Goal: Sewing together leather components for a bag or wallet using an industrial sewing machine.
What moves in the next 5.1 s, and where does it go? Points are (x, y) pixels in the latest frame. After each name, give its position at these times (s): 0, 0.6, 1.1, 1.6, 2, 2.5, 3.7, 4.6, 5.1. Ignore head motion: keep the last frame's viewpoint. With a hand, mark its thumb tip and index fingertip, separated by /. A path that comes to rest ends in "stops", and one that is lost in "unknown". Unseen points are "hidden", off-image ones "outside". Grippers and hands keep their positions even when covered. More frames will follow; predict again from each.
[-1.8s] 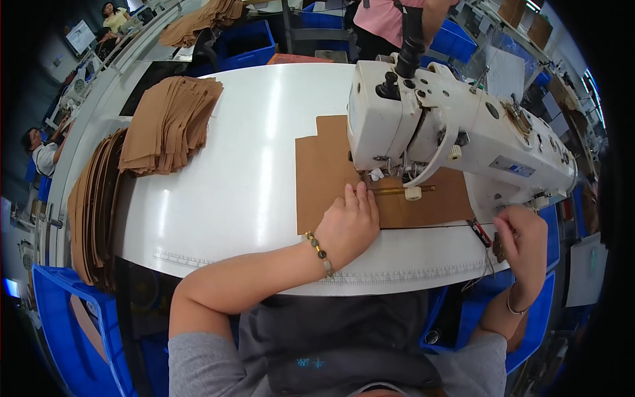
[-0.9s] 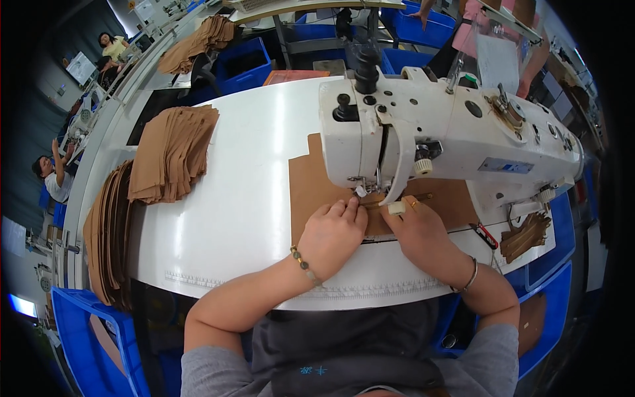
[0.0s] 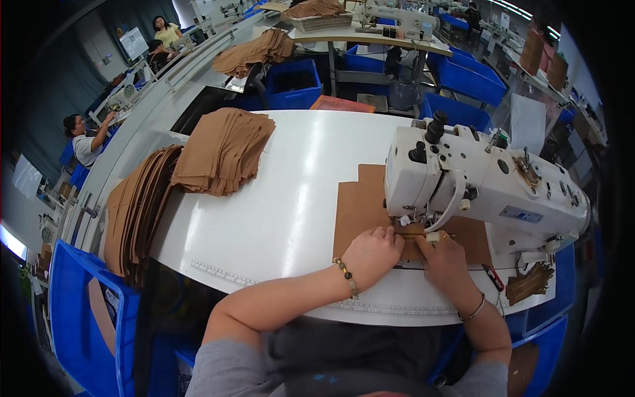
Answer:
brown leather panel with brass zipper: (407, 223) (407, 232) (408, 235) (410, 235) (409, 236) (412, 231) (419, 211) (408, 220) (403, 231)
left hand: (387, 251)/(389, 240) (383, 248)/(388, 239) (383, 247)/(391, 235) (385, 246)/(395, 233) (385, 245)/(395, 231) (387, 245)/(394, 233) (415, 242)/(411, 242) (378, 279)/(378, 264) (385, 196)/(385, 170)
right hand: (425, 253)/(422, 242) (428, 251)/(430, 248) (430, 249)/(432, 247) (432, 246)/(433, 246) (434, 246)/(435, 247) (417, 255)/(417, 247) (417, 244)/(413, 232) (403, 245)/(404, 237) (398, 258)/(400, 237)

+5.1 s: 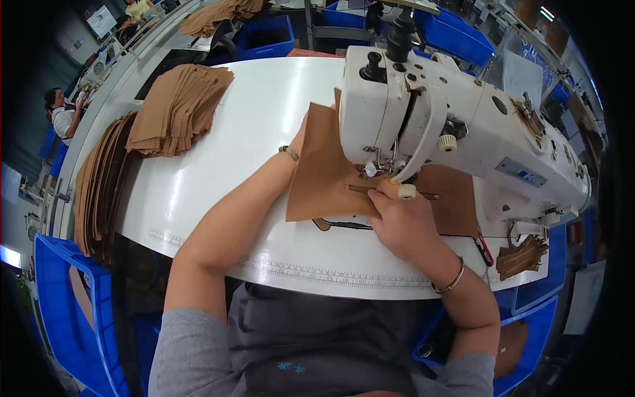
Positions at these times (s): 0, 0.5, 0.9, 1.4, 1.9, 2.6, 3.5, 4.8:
brown leather panel with brass zipper: (377, 187) (373, 185) (377, 179) (374, 185) (379, 187) (385, 184) (395, 181) (385, 189)
left hand: (355, 147)/(356, 118) (362, 175)/(378, 142) (371, 181)/(386, 143) (363, 170)/(370, 144) (350, 149)/(349, 137) (294, 103)/(293, 87) (346, 219)/(353, 192) (357, 210)/(364, 186)
right hand: (371, 217)/(372, 193) (377, 213)/(374, 192) (375, 194)/(379, 192) (375, 215)/(377, 198) (374, 223)/(362, 190) (374, 223)/(365, 189) (380, 209)/(368, 187) (600, 186)/(601, 182)

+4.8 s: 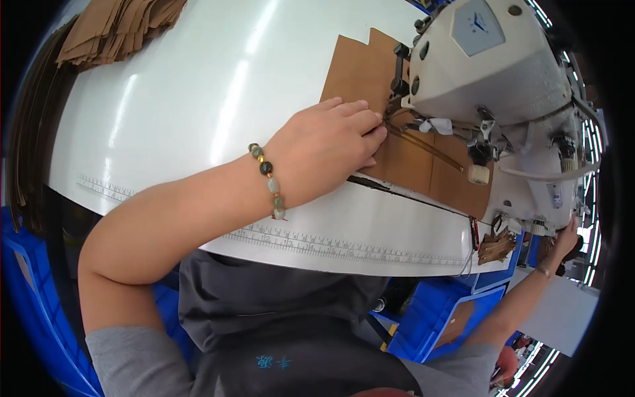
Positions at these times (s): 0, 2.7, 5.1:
brown leather panel with brass zipper: (407, 144) (423, 145) (427, 143)
sewing machine handwheel: (573, 220) (566, 232) (556, 223)
left hand: (365, 160)/(379, 133) (354, 155)/(367, 129) (361, 143)/(377, 125)
right hand: (570, 217)/(572, 214) (527, 219)/(532, 213) (550, 231)/(551, 227)

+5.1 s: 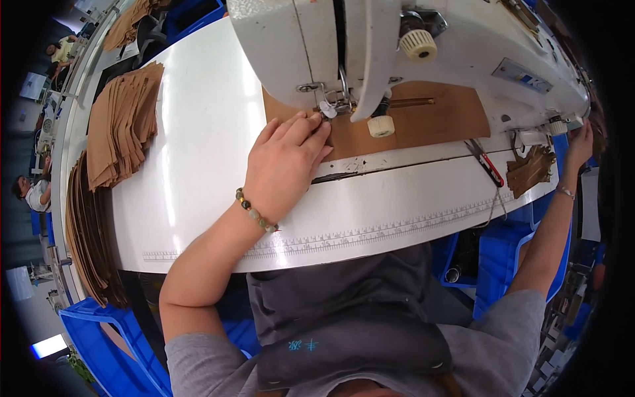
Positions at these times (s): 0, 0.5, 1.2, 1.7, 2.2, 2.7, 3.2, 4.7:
brown leather panel with brass zipper: (382, 111) (382, 113) (382, 113) (391, 111) (386, 184) (366, 195) (367, 198) (370, 197)
red and black thread snips: (486, 164) (486, 164) (486, 164) (486, 164) (507, 170) (495, 172) stops
left hand: (324, 145)/(328, 124) (323, 144)/(324, 126) (322, 143)/(325, 125) (365, 175)/(377, 149) (370, 224)/(374, 186) (320, 188)/(307, 129) (333, 192)/(315, 135) (337, 195)/(325, 137)
right hand: (584, 120)/(584, 115) (581, 112)/(582, 107) (583, 109)/(578, 106) (548, 156)/(552, 155) (507, 174)/(510, 166) (363, 170)/(364, 139) (352, 184)/(352, 140) (349, 180)/(350, 141)

